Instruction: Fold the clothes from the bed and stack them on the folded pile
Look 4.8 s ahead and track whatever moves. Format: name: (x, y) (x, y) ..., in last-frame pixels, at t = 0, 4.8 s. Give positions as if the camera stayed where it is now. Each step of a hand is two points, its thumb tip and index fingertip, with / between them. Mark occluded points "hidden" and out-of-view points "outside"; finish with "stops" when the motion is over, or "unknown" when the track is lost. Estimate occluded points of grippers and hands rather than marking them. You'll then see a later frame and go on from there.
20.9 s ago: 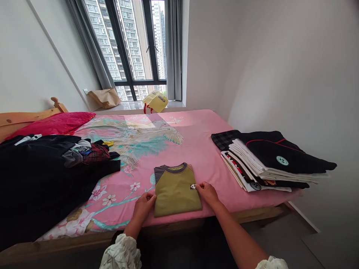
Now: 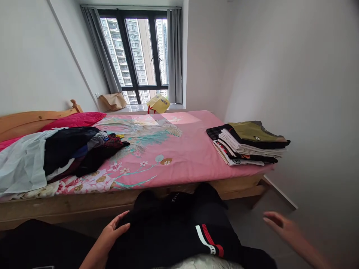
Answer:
black jacket with red and white stripe: (179, 228) (167, 203)
left hand: (131, 220)/(130, 212) (128, 196)/(125, 198)
right hand: (265, 218)/(264, 218) (206, 197)/(212, 191)

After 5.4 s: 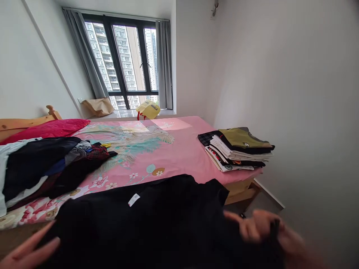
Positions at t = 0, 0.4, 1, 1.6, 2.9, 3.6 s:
black jacket with red and white stripe: (167, 228) (172, 235) (186, 236) (180, 234) (174, 254) (177, 256)

